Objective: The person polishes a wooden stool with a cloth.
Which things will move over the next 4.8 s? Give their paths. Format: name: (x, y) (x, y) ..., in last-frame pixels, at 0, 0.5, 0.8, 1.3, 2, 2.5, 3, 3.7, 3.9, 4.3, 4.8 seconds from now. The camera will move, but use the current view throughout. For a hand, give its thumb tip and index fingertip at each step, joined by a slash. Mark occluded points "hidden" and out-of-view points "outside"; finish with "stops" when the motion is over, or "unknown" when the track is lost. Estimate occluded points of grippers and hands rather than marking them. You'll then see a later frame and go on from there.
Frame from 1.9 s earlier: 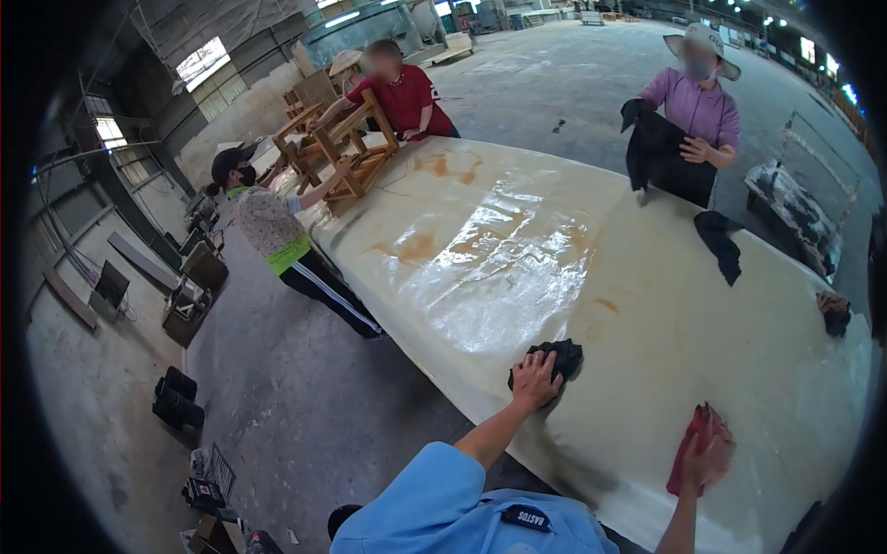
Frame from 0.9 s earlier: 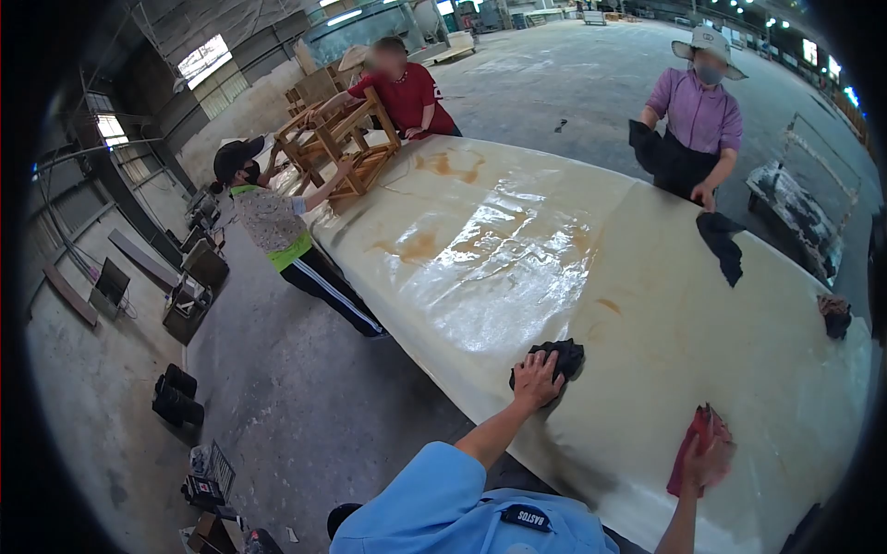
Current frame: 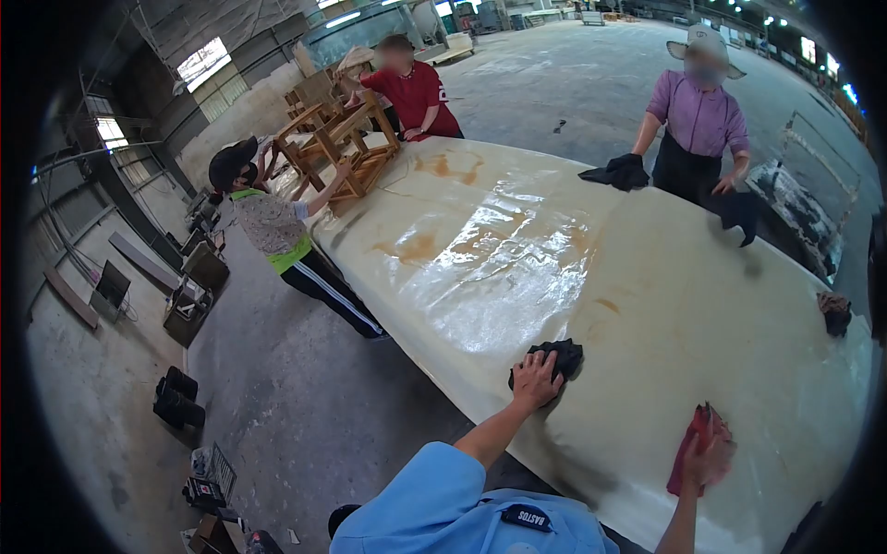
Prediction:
wooden slatted stool: (353, 147) (353, 147) (353, 147) (353, 147) (353, 147) (353, 147) (528, 159) (735, 260) (759, 267) stops
black and brown cloth bundle: (554, 361) (554, 361) (554, 362) (533, 381) (451, 385) (348, 221) (448, 186) (649, 284) (663, 269) (659, 242) (659, 223)
red and navy cloth bundle: (697, 446) (697, 446) (698, 447) (698, 452) (665, 446) (585, 312) (507, 244) (750, 410) (773, 401) (775, 386) (799, 383)
left hand: (560, 375)/(552, 352) (560, 375)/(553, 352) (558, 373)/(552, 352) (527, 365)/(537, 368) (410, 363)/(455, 355) (322, 205)/(344, 190) (441, 161)/(455, 165) (647, 266)/(647, 252) (663, 244)/(662, 229) (655, 267)/(648, 255) (680, 240)/(687, 228)
right hand: (700, 440)/(718, 431) (699, 440)/(716, 434) (698, 437)/(716, 435) (699, 445)/(715, 439) (687, 438)/(675, 416) (592, 302)/(597, 277) (480, 251)/(508, 233) (760, 395)/(777, 387) (780, 394)/(801, 385) (774, 371)/(784, 370) (801, 383)/(820, 378)

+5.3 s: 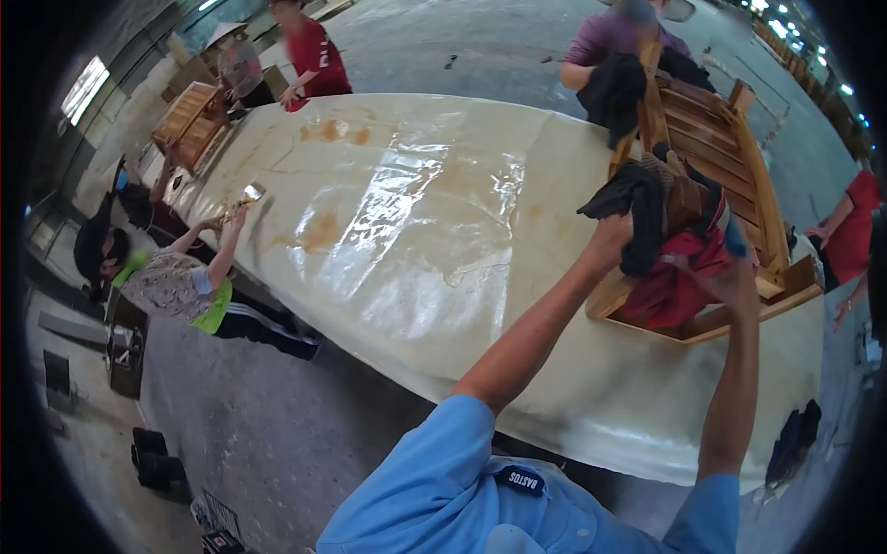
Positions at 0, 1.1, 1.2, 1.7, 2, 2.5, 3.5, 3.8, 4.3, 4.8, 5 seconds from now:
wooden slatted stool: (700, 208) (724, 230) (726, 231) (708, 223) (694, 212) (673, 209) (645, 225) (652, 239) (646, 198) (637, 195) (654, 211)
black and brown cloth bundle: (635, 208) (613, 270) (624, 284) (614, 258) (616, 268) (573, 273) hidden hidden (545, 272) (548, 273) (550, 280)
red and navy cloth bundle: (682, 270) (708, 297) (717, 305) (808, 298) (738, 306) (731, 323) (586, 278) (590, 304) (581, 242) (588, 224) (586, 246)
left hand: (639, 245)/(642, 198) (631, 297)/(633, 294) (642, 307)/(643, 305) (629, 276)/(633, 274) (635, 271)/(629, 262) (590, 262)/(580, 260) (531, 217)/(537, 225) (564, 267)/(566, 267) (581, 289)/(582, 285) (584, 293)/(582, 281) (587, 306)/(581, 284)
right hand: (682, 263)/(701, 208) (710, 286)/(719, 262) (725, 287)/(731, 267) (836, 310)/(845, 301) (735, 285)/(743, 282) (717, 295)/(723, 282) (580, 237)/(588, 239) (606, 273)/(605, 272) (581, 232)/(589, 220) (587, 212)/(598, 198) (583, 262)/(590, 240)

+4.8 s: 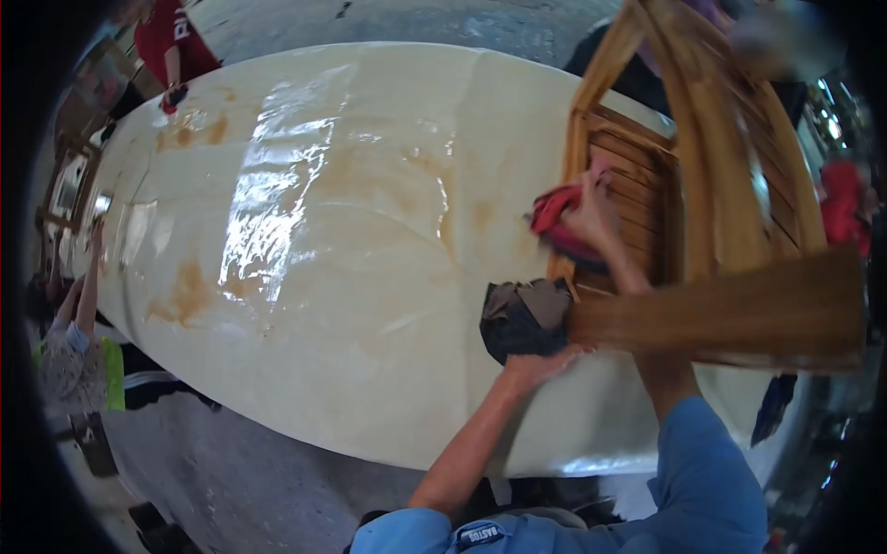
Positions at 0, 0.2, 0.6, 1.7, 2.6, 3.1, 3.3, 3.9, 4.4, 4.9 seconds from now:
wooden slatted stool: (686, 215) (696, 232) (696, 258) (704, 276) (577, 155) (566, 167) (594, 177) (798, 249) (742, 201) (759, 240)
black and brown cloth bundle: (527, 319) (525, 321) (529, 334) (517, 327) (561, 375) (577, 318) (599, 312) (826, 224) (664, 129) (667, 194)
red and navy cloth bundle: (568, 222) (579, 270) (596, 285) (643, 329) (645, 290) (656, 234) (658, 303) (793, 319) (802, 203) (788, 336)
left hand: (587, 352)/(578, 326) (587, 359)/(573, 323) (585, 368)/(574, 332) (571, 346)/(561, 335) (565, 345)/(539, 329) (571, 355)/(544, 340) (586, 352)/(563, 333) (806, 194)/(787, 144) (698, 51)/(669, 32) (688, 223)/(666, 177)
right hand: (567, 204)/(579, 181) (578, 299)/(584, 260) (619, 186)/(632, 167) (590, 336)/(597, 309) (683, 276)/(691, 257) (673, 246)/(679, 224) (678, 315)/(685, 292) (822, 302)/(840, 275) (817, 204)/(820, 171) (811, 307)/(814, 285)

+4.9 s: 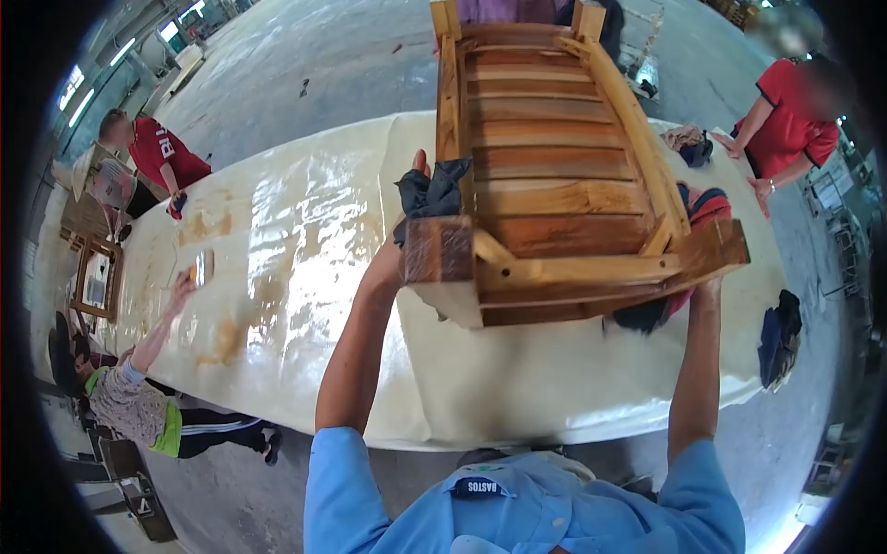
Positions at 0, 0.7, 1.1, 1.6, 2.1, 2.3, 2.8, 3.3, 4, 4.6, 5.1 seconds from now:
wooden slatted stool: (554, 187) (548, 212) (548, 212) (548, 212) (542, 201) (545, 194) (540, 215) (564, 173) (471, 211) stops
black and brown cloth bundle: (432, 197) (439, 337) (443, 355) (349, 393) (358, 421) (358, 421) (358, 421) (358, 421) (358, 421) (365, 396) (365, 350)
red and navy cloth bundle: (682, 256) (672, 362) (590, 317) (658, 336) (670, 336) (670, 336) (670, 336) (670, 336) (670, 336) (666, 337) (451, 352)
left hand: (436, 210)/(442, 184) (455, 378)/(439, 348) (461, 384)/(455, 366) (350, 409)/(322, 399) (462, 339)/(405, 294) (463, 297)/(439, 280) (455, 307)/(440, 294) (558, 285)/(567, 275) (540, 331)/(595, 321) (358, 397)/(345, 383) (347, 335)/(352, 328)
right hand: (698, 218)/(693, 195) (690, 353)/(709, 335) (592, 336)/(606, 330) (694, 335)/(709, 314) (578, 331)/(605, 295) (582, 320)/(598, 289) (594, 332)/(611, 318) (610, 216)/(559, 155) (373, 423)/(359, 406) (619, 351)/(635, 337) (475, 330)/(494, 320)

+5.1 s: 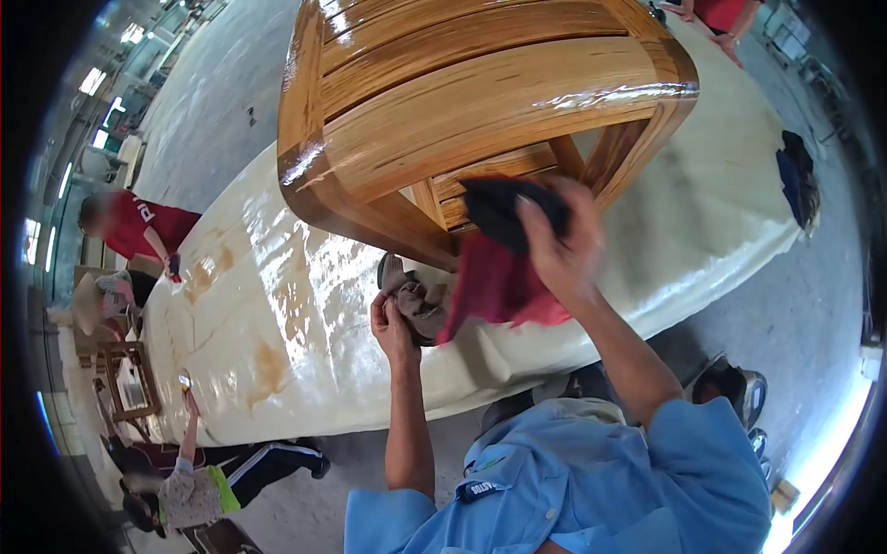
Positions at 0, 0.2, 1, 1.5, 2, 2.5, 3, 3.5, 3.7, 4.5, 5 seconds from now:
wooden slatted stool: (471, 104) (477, 112) (474, 124) (471, 122) (464, 116) (463, 102) (438, 124) (430, 95) (463, 77) (460, 78) (470, 70)
black and brown cloth bundle: (413, 299) (413, 287) (441, 273) (433, 276) (443, 279) (398, 289) (448, 261) (432, 284) (391, 267) (307, 311) (316, 234)
red and navy cloth bundle: (507, 252) (478, 247) (472, 252) (456, 234) (443, 218) (619, 256) (604, 202) (695, 86) (562, 85) (614, 9) outside
left hand: (388, 297)/(389, 288) (388, 272)/(380, 257) (442, 254)/(424, 235) (438, 263)/(426, 239) (442, 255)/(422, 231) (323, 268)/(350, 252) (380, 239)/(387, 225) (379, 251)/(380, 236) (436, 272)/(418, 256) (397, 220)/(357, 198) (419, 220)/(367, 196)
right hand: (527, 205)/(543, 185) (485, 233)/(483, 211) (457, 232)/(442, 218) (519, 166)/(520, 145) (425, 197)/(416, 176) (635, 250)/(636, 232) (612, 171)/(599, 166) (741, 92)/(735, 32) (385, 126)/(396, 92) (418, 7)/(441, 5) outside

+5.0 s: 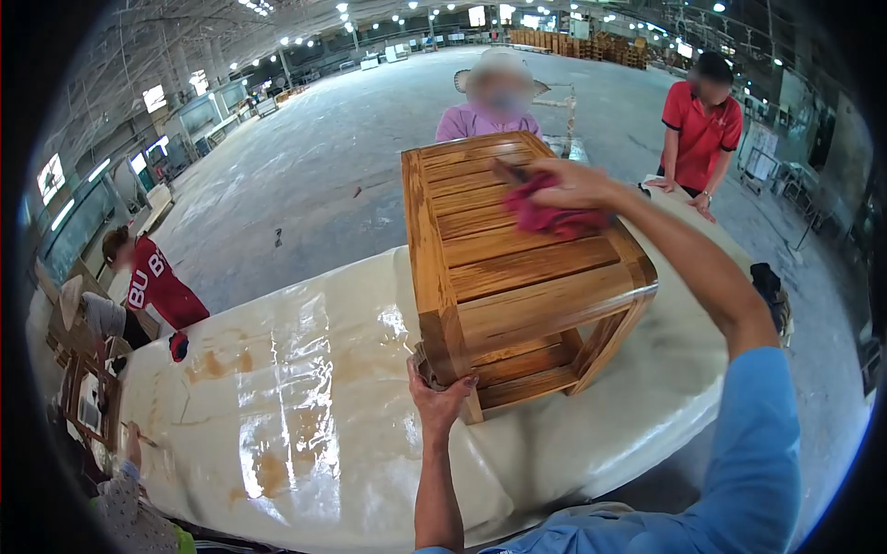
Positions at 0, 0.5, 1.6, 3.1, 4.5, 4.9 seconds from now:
wooden slatted stool: (516, 270) (511, 263) (506, 276) (473, 275) (466, 294) (437, 305)
black and brown cloth bundle: (427, 367) (428, 367) hidden hidden (467, 357) hidden
red and navy cloth bundle: (552, 204) (430, 241) (652, 303) (642, 270) (587, 322) (576, 319)
left hand: (474, 374)/(434, 351) (471, 379)/(425, 354) (446, 364)/(406, 347) (454, 353)/(434, 336) (445, 351)/(430, 338) (423, 378)/(414, 370)
right hand: (536, 203)/(527, 182) (400, 261)/(388, 249) (645, 275)/(642, 254) (650, 281)/(645, 260) (610, 346)/(609, 352) (583, 321)/(574, 312)

